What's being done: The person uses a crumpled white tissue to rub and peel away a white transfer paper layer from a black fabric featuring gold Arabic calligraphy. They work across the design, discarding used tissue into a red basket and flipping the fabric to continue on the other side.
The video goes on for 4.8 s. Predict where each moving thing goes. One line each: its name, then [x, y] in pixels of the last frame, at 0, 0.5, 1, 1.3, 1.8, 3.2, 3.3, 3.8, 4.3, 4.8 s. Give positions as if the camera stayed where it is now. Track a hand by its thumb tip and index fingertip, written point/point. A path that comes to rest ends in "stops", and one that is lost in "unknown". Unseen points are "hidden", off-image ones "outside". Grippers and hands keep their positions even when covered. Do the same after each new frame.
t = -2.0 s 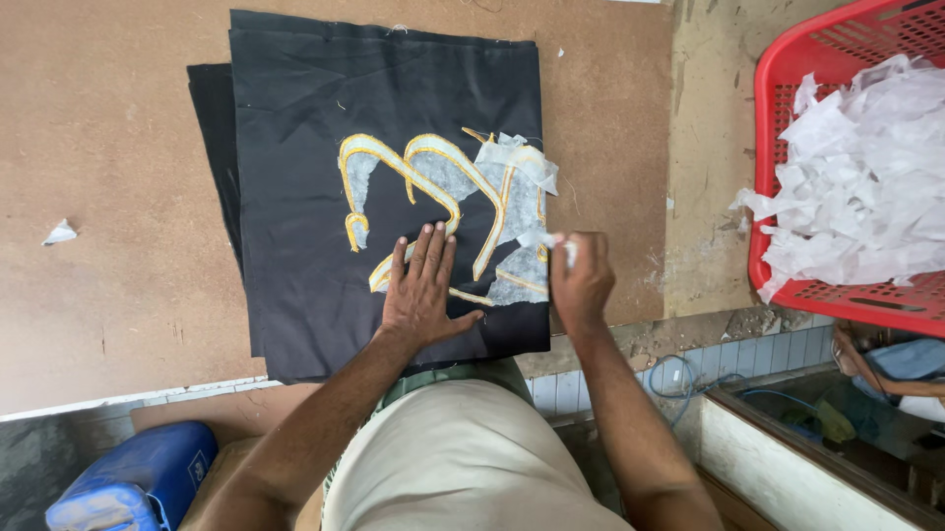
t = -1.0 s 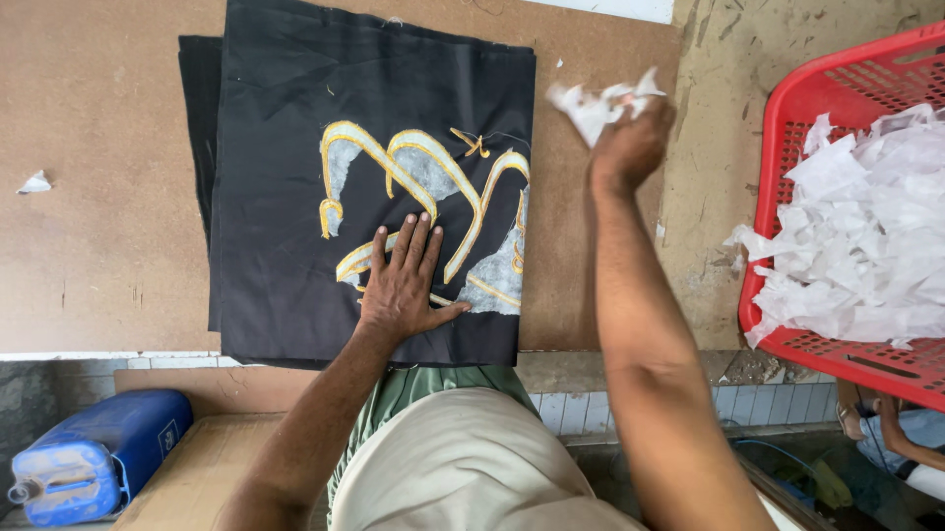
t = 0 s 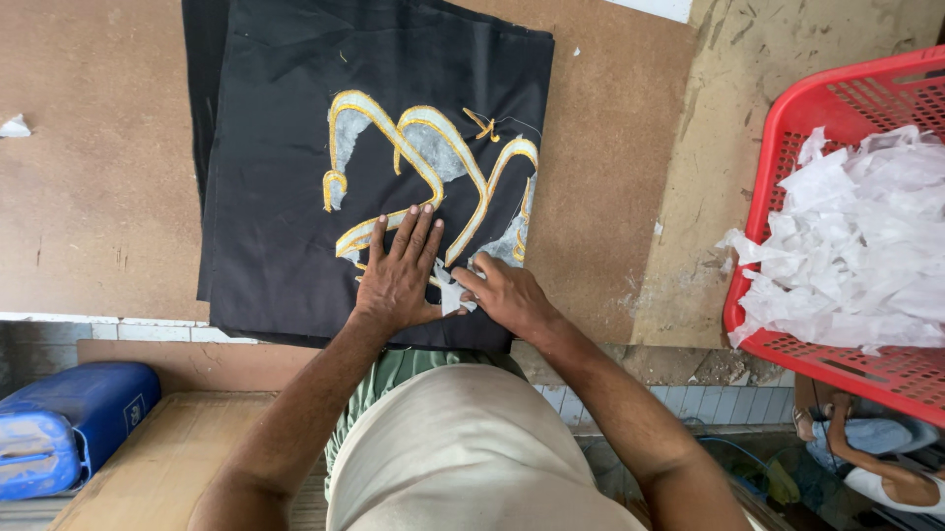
crumpled white backing paper: [453, 292] [601, 237] [630, 226] [559, 195] [428, 145] [344, 167] [351, 172] [576, 45] hidden hidden
left hand: [465, 314]/[436, 222] [471, 312]/[438, 217] [488, 295]/[454, 203] [473, 251]/[434, 189] [451, 238]/[395, 169] [378, 223]/[328, 190] [380, 225]/[330, 192] [386, 215]/[337, 182] [407, 211]/[365, 174] [507, 212]/[491, 152]
right hand: [472, 291]/[465, 274] [602, 232]/[614, 216] [641, 223]/[647, 207] [564, 189]/[567, 158] [432, 135]/[429, 117] [336, 154]/[317, 142] [331, 155]/[321, 149] [585, 26]/[585, 13] [928, 266]/outside [600, 209]/[599, 213]

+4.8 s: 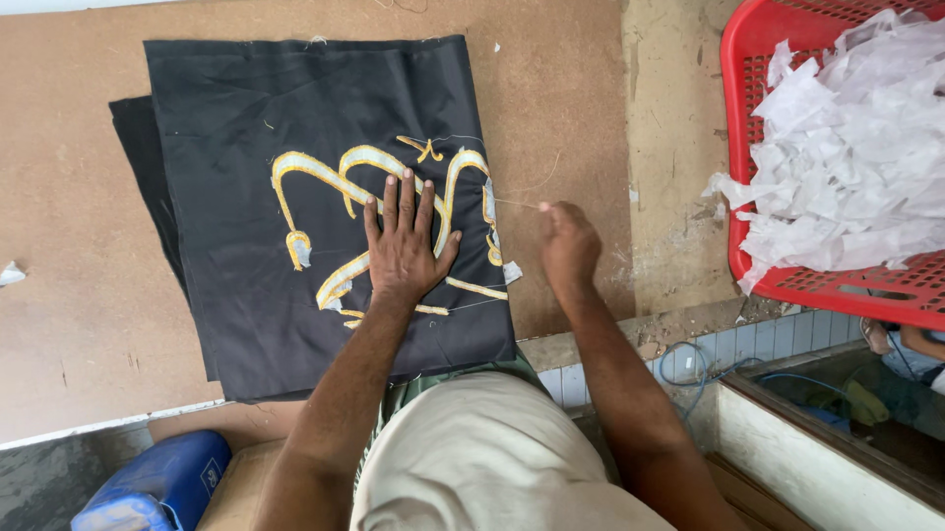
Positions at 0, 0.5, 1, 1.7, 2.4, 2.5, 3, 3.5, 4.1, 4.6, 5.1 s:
black fabric with gold calligraphy: [331, 215] [331, 215] [331, 215] [331, 215] [331, 215] [307, 188] [368, 172] [438, 184] [421, 193] [429, 185] [426, 187]
small white paper scrap: [512, 271] [567, 265] hidden hidden hidden hidden hidden hidden hidden hidden hidden
left hand: [457, 234]/[425, 182] [458, 234]/[425, 182] [431, 239]/[394, 192] [264, 263]/[191, 225] [75, 393]/[90, 375] [87, 387]/[101, 370] [226, 347]/[201, 317] [245, 338]/[214, 306] [250, 350]/[218, 317] [251, 348]/[216, 315] [245, 321]/[173, 289]
right hand: [546, 207]/[547, 210] [576, 255]/[574, 260] [563, 228]/[586, 196] [373, 278]/[388, 215] [229, 379]/[228, 363] [235, 365]/[237, 355] [512, 240]/[512, 240] [703, 284]/[694, 262] [726, 192]/[756, 177] [738, 236]/[759, 232] [378, 272]/[384, 235]

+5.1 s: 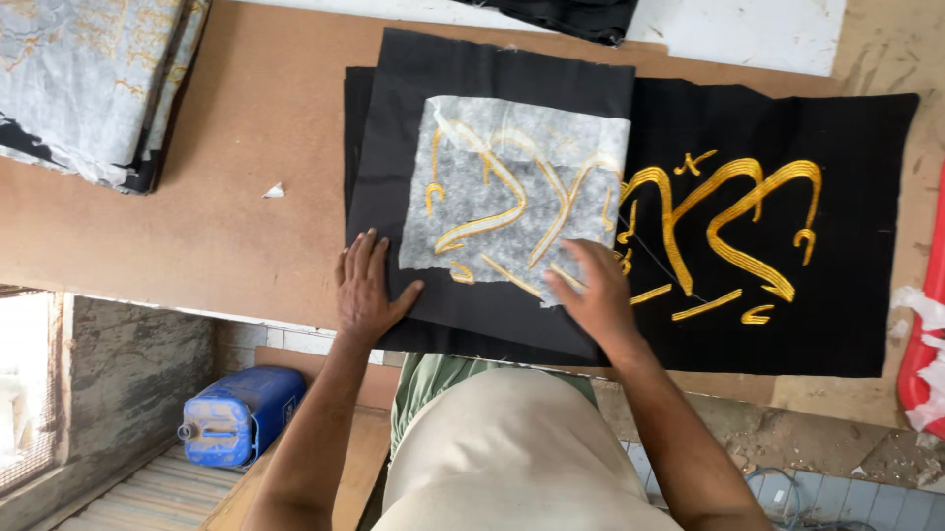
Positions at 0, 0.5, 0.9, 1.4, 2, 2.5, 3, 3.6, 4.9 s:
white backing paper sheet: [509, 195] [540, 196] [531, 192] [518, 164] [541, 134] [531, 123] [538, 136] [677, 164] [512, 278]
left hand: [420, 282]/[382, 238] [427, 296]/[379, 229] [432, 242]/[394, 191] [442, 222]/[407, 174] [447, 214]/[408, 148] [448, 215]/[404, 150] [484, 174]/[454, 104] [489, 176]/[456, 106] [469, 303]/[439, 233]
right hand: [548, 274]/[567, 244] [440, 196]/[452, 197] [415, 195]/[443, 157] [470, 138]/[493, 110] [507, 95]/[515, 87] [496, 92]/[496, 73] [518, 105]/[523, 90] [642, 112]/[656, 121] [490, 255]/[492, 252]

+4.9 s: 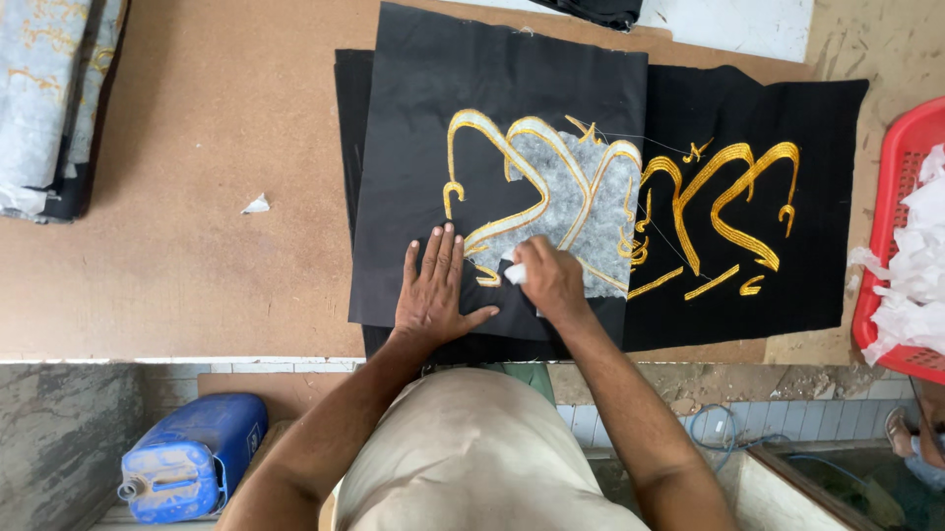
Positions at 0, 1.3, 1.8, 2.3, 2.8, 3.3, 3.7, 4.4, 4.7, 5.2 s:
white backing paper sheet: [515, 273] [512, 281] [559, 259] [536, 275] [651, 265] [686, 299] [568, 291] [586, 323] [632, 316] [691, 292]
left hand: [496, 308]/[454, 236] [491, 312]/[453, 240] [498, 312]/[456, 238] [507, 283]/[480, 214] [523, 282]/[496, 218] [523, 270]/[490, 201] [545, 296]/[530, 226] [545, 297]/[530, 226] [544, 297]/[529, 226] [561, 279]/[525, 221]
right hand: [517, 257]/[522, 254] [521, 236]/[535, 231] [568, 222]/[586, 216] [528, 275]/[537, 257] [645, 242]/[675, 235] [706, 259]/[722, 264] [554, 277]/[579, 271] [579, 300]/[584, 287] [636, 283]/[647, 285] [698, 263]/[702, 248]

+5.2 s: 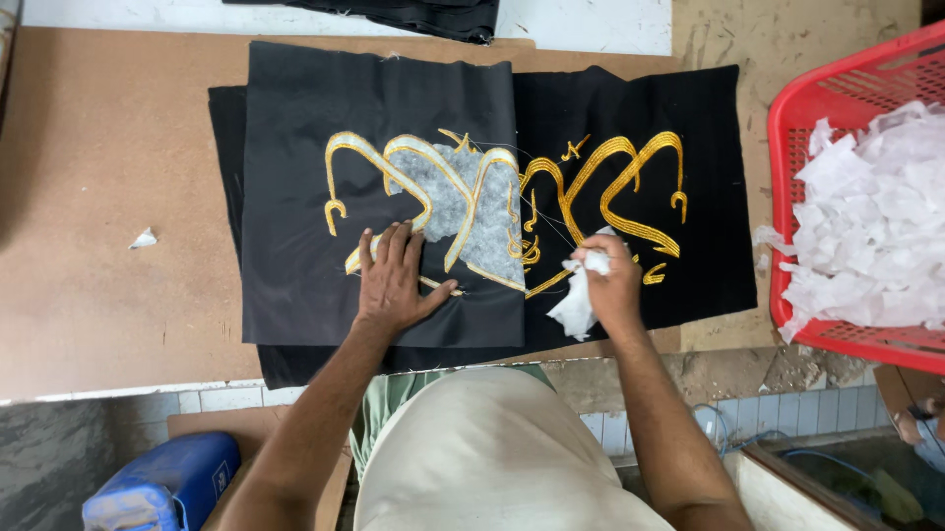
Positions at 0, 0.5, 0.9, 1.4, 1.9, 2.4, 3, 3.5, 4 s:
black fabric with gold calligraphy: [490, 207] [490, 207] [490, 207] [490, 207] [490, 207] [485, 209] [490, 209] [495, 210] [463, 210]
white backing paper sheet: [582, 288] [508, 268] [524, 230] [590, 220] [543, 282] [832, 290] hidden hidden hidden
small white paper scrap: hidden hidden hidden hidden [592, 194] [592, 194] [592, 194] [751, 180] hidden
left hand: [453, 287]/[416, 234] [471, 288]/[427, 219] [478, 280]/[428, 221] [484, 273]/[438, 217] [496, 224]/[479, 179] [485, 206]/[468, 176] [274, 135]/[259, 143] [237, 145]/[203, 140] [436, 267]/[364, 221]
right hand: [585, 259]/[584, 243] [471, 239]/[481, 235] [494, 219]/[532, 187] [585, 181]/[598, 179] [512, 257]/[523, 259] [854, 242]/[878, 243] [581, 208]/[618, 176] [789, 174]/[848, 163] [426, 249]/[425, 216]

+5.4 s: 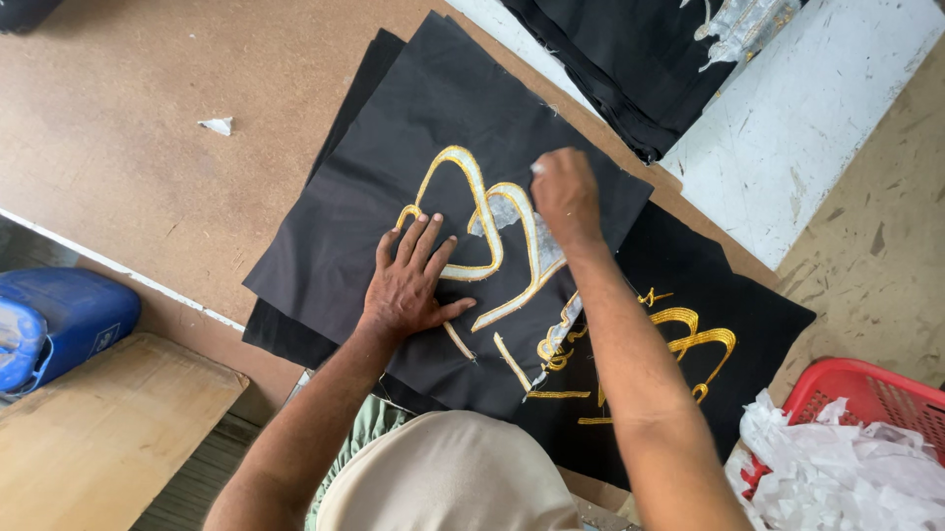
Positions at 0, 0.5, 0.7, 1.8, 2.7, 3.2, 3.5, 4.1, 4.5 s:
small wad of white paper: [539, 168] [494, 208] [554, 165] [547, 236] [668, 258] [698, 346] hidden hidden hidden
left hand: [474, 306]/[450, 238] [472, 307]/[450, 239] [473, 305]/[450, 236] [474, 307]/[452, 239] [474, 304]/[451, 239] [475, 307]/[452, 240] [475, 307]/[454, 241] [480, 313]/[490, 265] [353, 267]/[354, 246]
right hand: [533, 170]/[534, 169] [509, 198]/[509, 199] [542, 165]/[546, 153] [536, 238]/[547, 235] [653, 248]/[658, 249] [697, 337]/[702, 344] [855, 506]/outside [658, 444]/[655, 440] [563, 422]/[589, 418]

